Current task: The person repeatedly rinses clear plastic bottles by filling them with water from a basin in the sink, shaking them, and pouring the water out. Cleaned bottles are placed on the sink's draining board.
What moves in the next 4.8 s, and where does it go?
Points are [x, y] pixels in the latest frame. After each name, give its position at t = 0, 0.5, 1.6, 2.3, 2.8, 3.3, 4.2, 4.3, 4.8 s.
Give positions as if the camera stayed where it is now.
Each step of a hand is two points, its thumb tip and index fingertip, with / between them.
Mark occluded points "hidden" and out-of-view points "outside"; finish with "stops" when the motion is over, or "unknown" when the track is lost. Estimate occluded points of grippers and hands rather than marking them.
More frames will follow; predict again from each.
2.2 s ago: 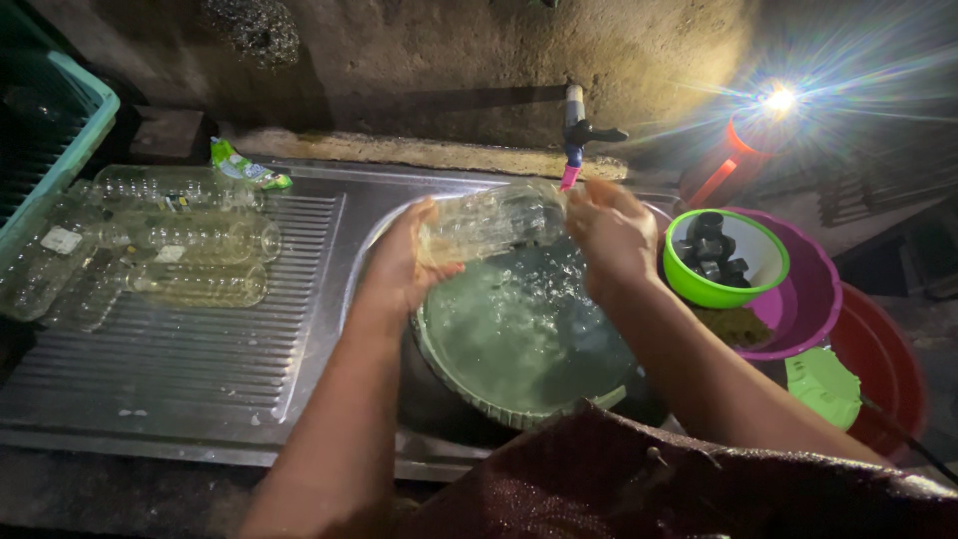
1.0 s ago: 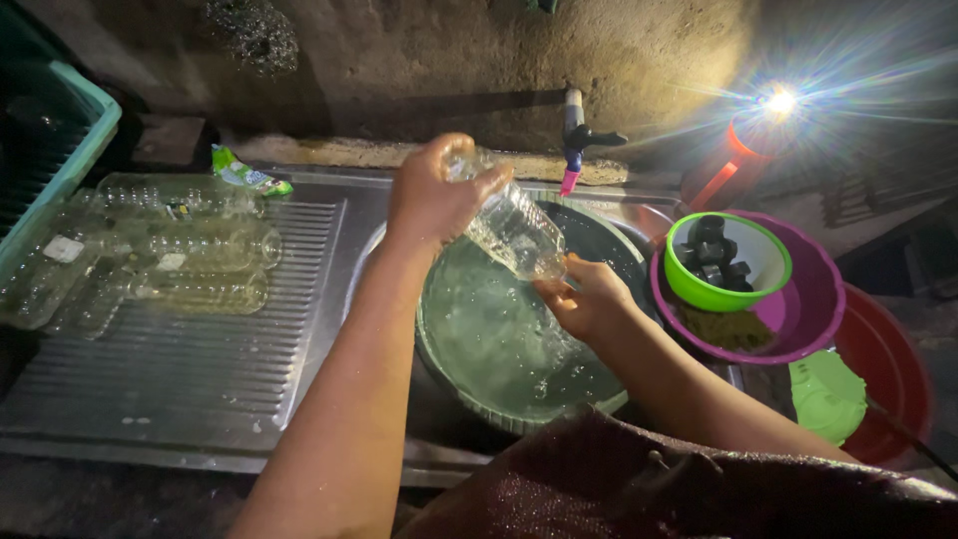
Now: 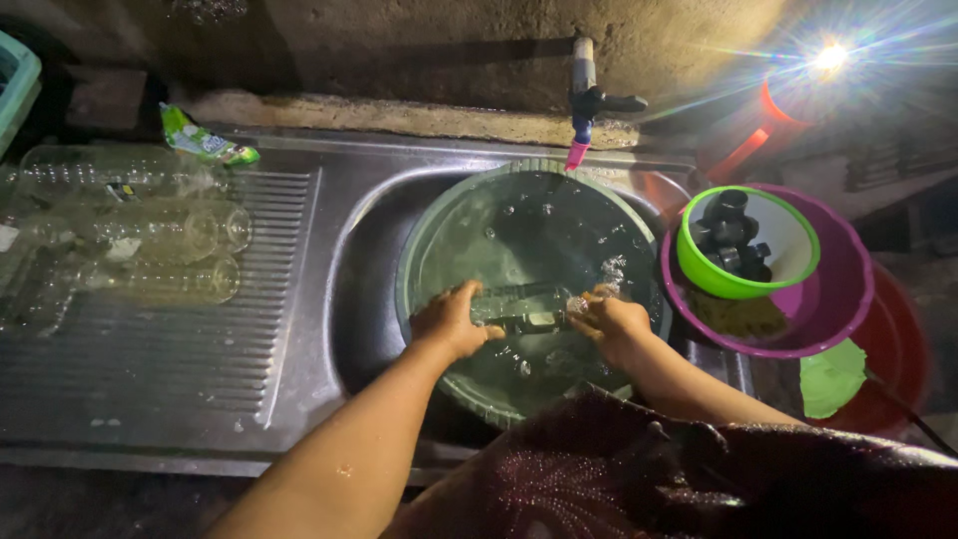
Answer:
clear plastic bottle: [519, 310] [521, 315] [522, 316] [535, 307] [519, 240] [498, 215] [508, 218] stops
left hand: [502, 336]/[477, 289] [501, 345]/[476, 301] [501, 346]/[476, 304] [510, 336]/[498, 303] [471, 240]/[467, 223] [513, 217]/[476, 145] [535, 235]/[498, 145] stops
right hand: [592, 299]/[589, 294] [590, 305]/[585, 299] [589, 306]/[579, 304] [585, 257]/[592, 260] [601, 198]/[611, 194] [559, 245]/[538, 243] [561, 255]/[537, 255] stops

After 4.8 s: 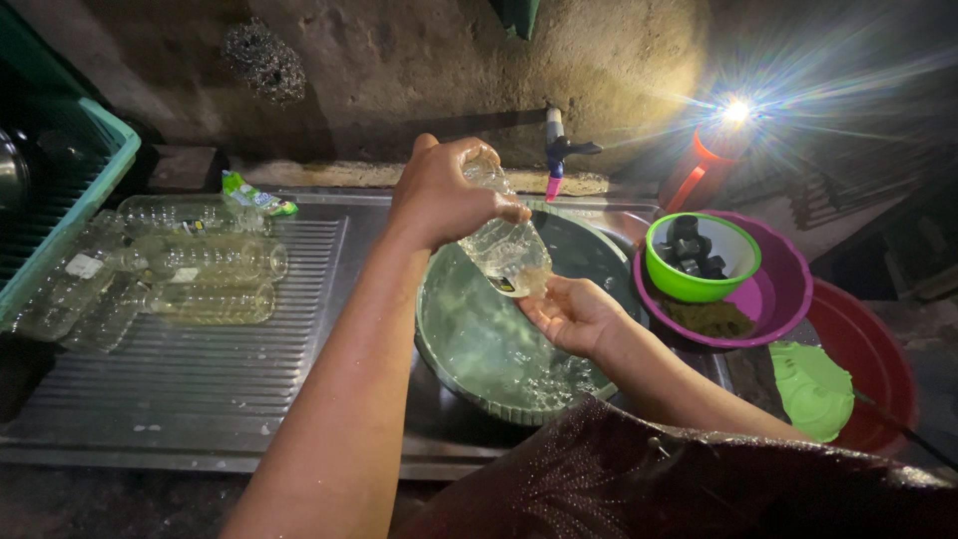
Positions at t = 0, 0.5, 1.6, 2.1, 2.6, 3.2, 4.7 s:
clear plastic bottle: [500, 232] [503, 232] [529, 262] [558, 281] [794, 390] outside hidden
left hand: [519, 222]/[491, 164] [524, 219]/[495, 158] [563, 280]/[559, 196] [532, 232]/[499, 234] [781, 342]/[762, 345] outside [587, 317]/[534, 248]
right hand: [547, 276]/[527, 276] [542, 277]/[527, 277] [532, 314]/[517, 315] [637, 296]/[625, 312] [895, 436]/[867, 434] outside [602, 321]/[627, 255]

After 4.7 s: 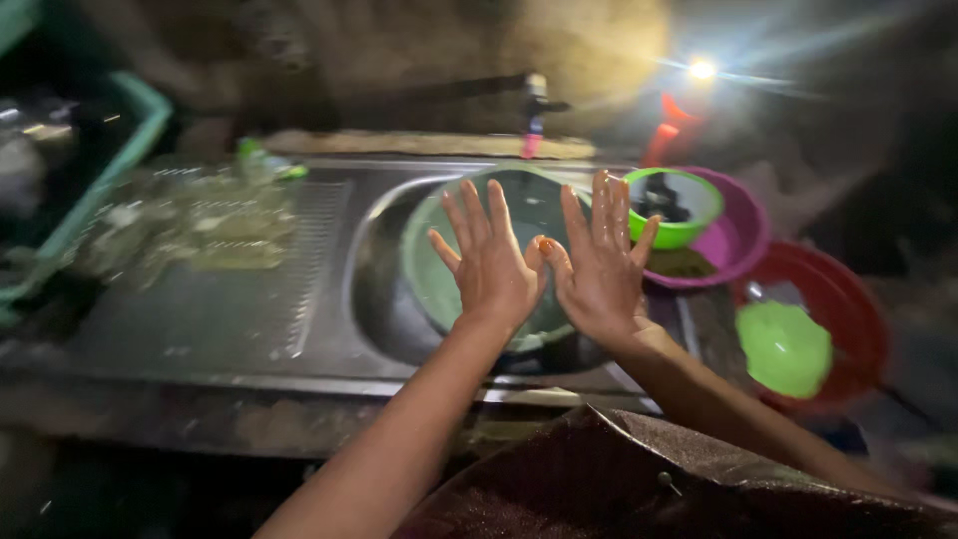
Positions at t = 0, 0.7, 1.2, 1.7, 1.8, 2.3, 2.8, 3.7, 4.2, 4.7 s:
clear plastic bottle with black label: [222, 187] [222, 187] [222, 187] [222, 187] [222, 187] [239, 175] [291, 165] [280, 166] stops
clear plastic bottle with white sticker: [225, 222] [225, 222] [225, 222] [225, 222] [225, 222] [246, 211] [293, 199] [282, 203] stops
yellowish clear plastic bottle: [228, 252] [228, 252] [228, 252] [228, 252] [228, 252] [252, 237] [290, 231] stops
clear ribbed plastic bottle: [147, 255] [147, 255] [147, 255] [147, 255] [147, 255] [147, 255] [147, 255] [216, 259] [238, 283] [255, 277]
clear ribbed bottle with white sticker: [112, 237] [112, 237] [112, 237] [112, 237] [112, 237] [112, 237] [112, 237] [183, 266] [201, 316] [257, 327]
left hand: [536, 245]/[488, 183] [308, 217]/[226, 176] [225, 204]/[154, 190] [202, 191]/[164, 240] [206, 190]/[171, 241] [225, 195]/[195, 250] [248, 195]/[225, 253] [121, 247]/[135, 271] [212, 296]/[119, 329] [227, 291]/[175, 326]
right hand: [547, 247]/[568, 188] [309, 211]/[306, 157] [246, 192]/[240, 145] [217, 140]/[240, 135] [213, 136]/[235, 146] [244, 161]/[252, 170] [289, 137]/[302, 128] [172, 248]/[214, 229] [240, 305]/[223, 258] [248, 285]/[236, 261]

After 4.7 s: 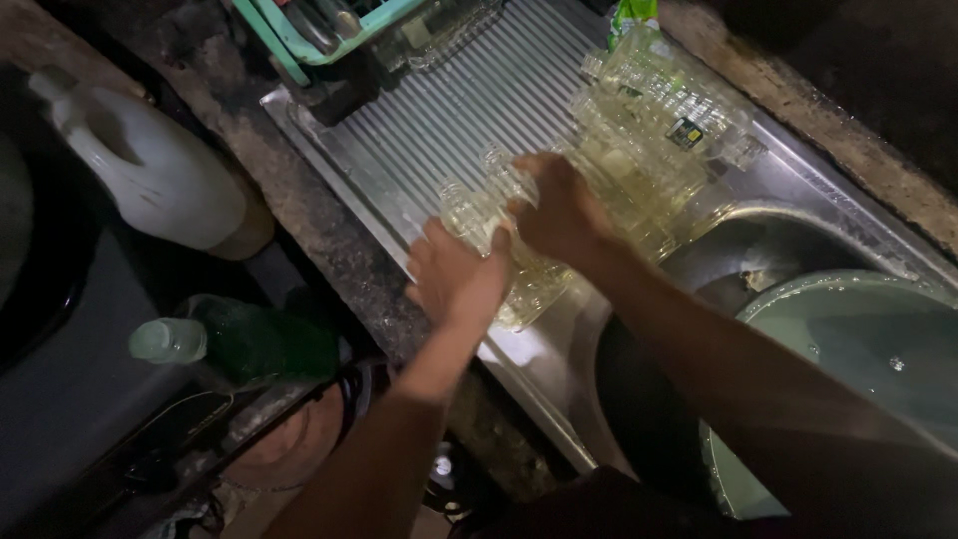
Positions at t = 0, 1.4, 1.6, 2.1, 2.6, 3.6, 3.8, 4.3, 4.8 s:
clear ribbed plastic bottle: [536, 217] [554, 225] stops
clear plastic bottle with small labels: [446, 30] [426, 53] [459, 53] [695, 96] outside [757, 291] [760, 290] [767, 305] [835, 418]
left hand: [507, 233]/[431, 220] [450, 62]/[436, 39] [477, 74]/[457, 36] outside outside [780, 263]/[735, 264] [785, 254]/[740, 257] [802, 280]/[734, 262] [783, 442]/[795, 356]
right hand: [517, 206]/[525, 166] [485, 77]/[484, 88] [515, 52]/[508, 67] [596, 162]/[676, 69] outside [845, 338]/[811, 328] [858, 327]/[837, 336] [892, 333]/[850, 318] [868, 410]/[866, 421]

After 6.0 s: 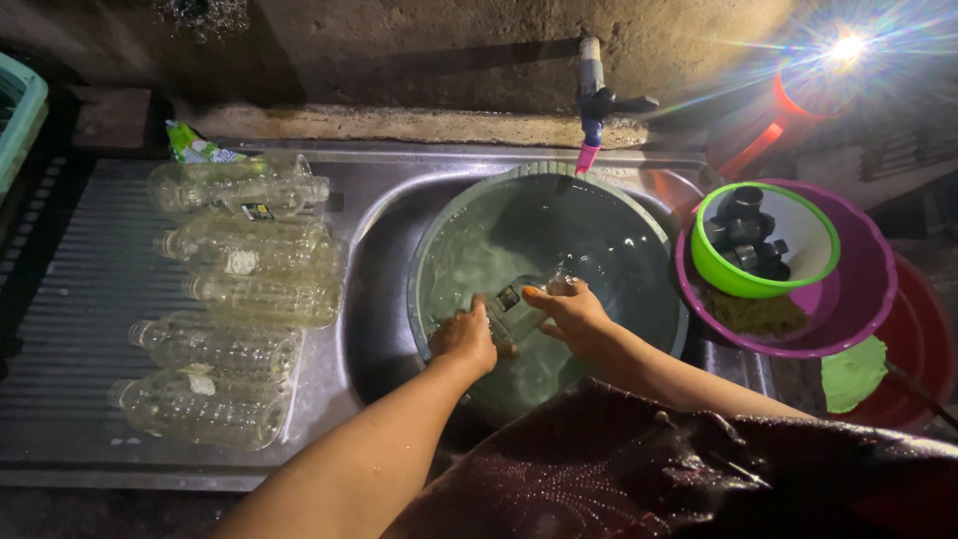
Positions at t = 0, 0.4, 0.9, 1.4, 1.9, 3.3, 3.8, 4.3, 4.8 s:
clear plastic bottle with small labels: [516, 310] [517, 312] [518, 313] [522, 312] [515, 292] [502, 238] [506, 241] [504, 255] [497, 217]
left hand: [496, 348]/[476, 305] [493, 351]/[477, 308] [496, 353]/[479, 310] [501, 356]/[479, 319] [503, 308]/[494, 286] [426, 237]/[451, 233] [473, 221]/[430, 196] [431, 246]/[487, 262] [445, 215]/[412, 172]
right hand: [528, 291]/[542, 287] [530, 295]/[543, 294] [530, 295]/[545, 294] [535, 297]/[556, 285] [530, 243]/[563, 229] [593, 201]/[582, 181] [595, 242]/[586, 249] [575, 170]/[579, 182] [601, 216]/[593, 213]

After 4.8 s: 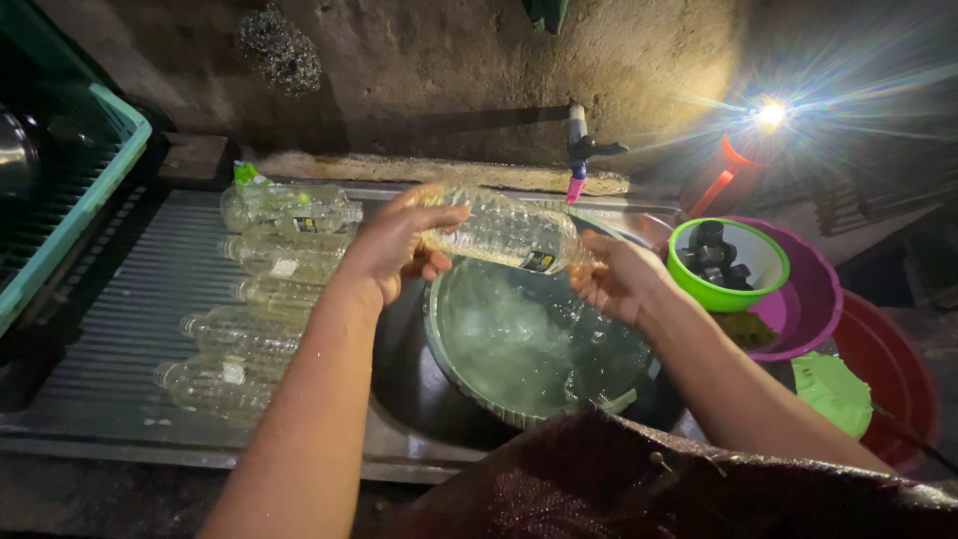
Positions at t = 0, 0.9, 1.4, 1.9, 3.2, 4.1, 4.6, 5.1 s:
clear plastic bottle with small labels: [501, 232] [500, 244] [499, 217] [487, 227] [499, 199] [545, 226] [698, 340] outside
left hand: [460, 211]/[435, 189] [430, 225]/[465, 259] [471, 172]/[432, 179] [409, 211]/[454, 252] [529, 189]/[461, 130] [585, 269]/[546, 153] [745, 385]/[683, 295] outside
right hand: [589, 241]/[583, 240] [584, 179]/[581, 182] [563, 239]/[551, 259] [566, 177]/[569, 179] [536, 258]/[524, 283] [549, 284]/[534, 287] [795, 294]/[713, 273] outside

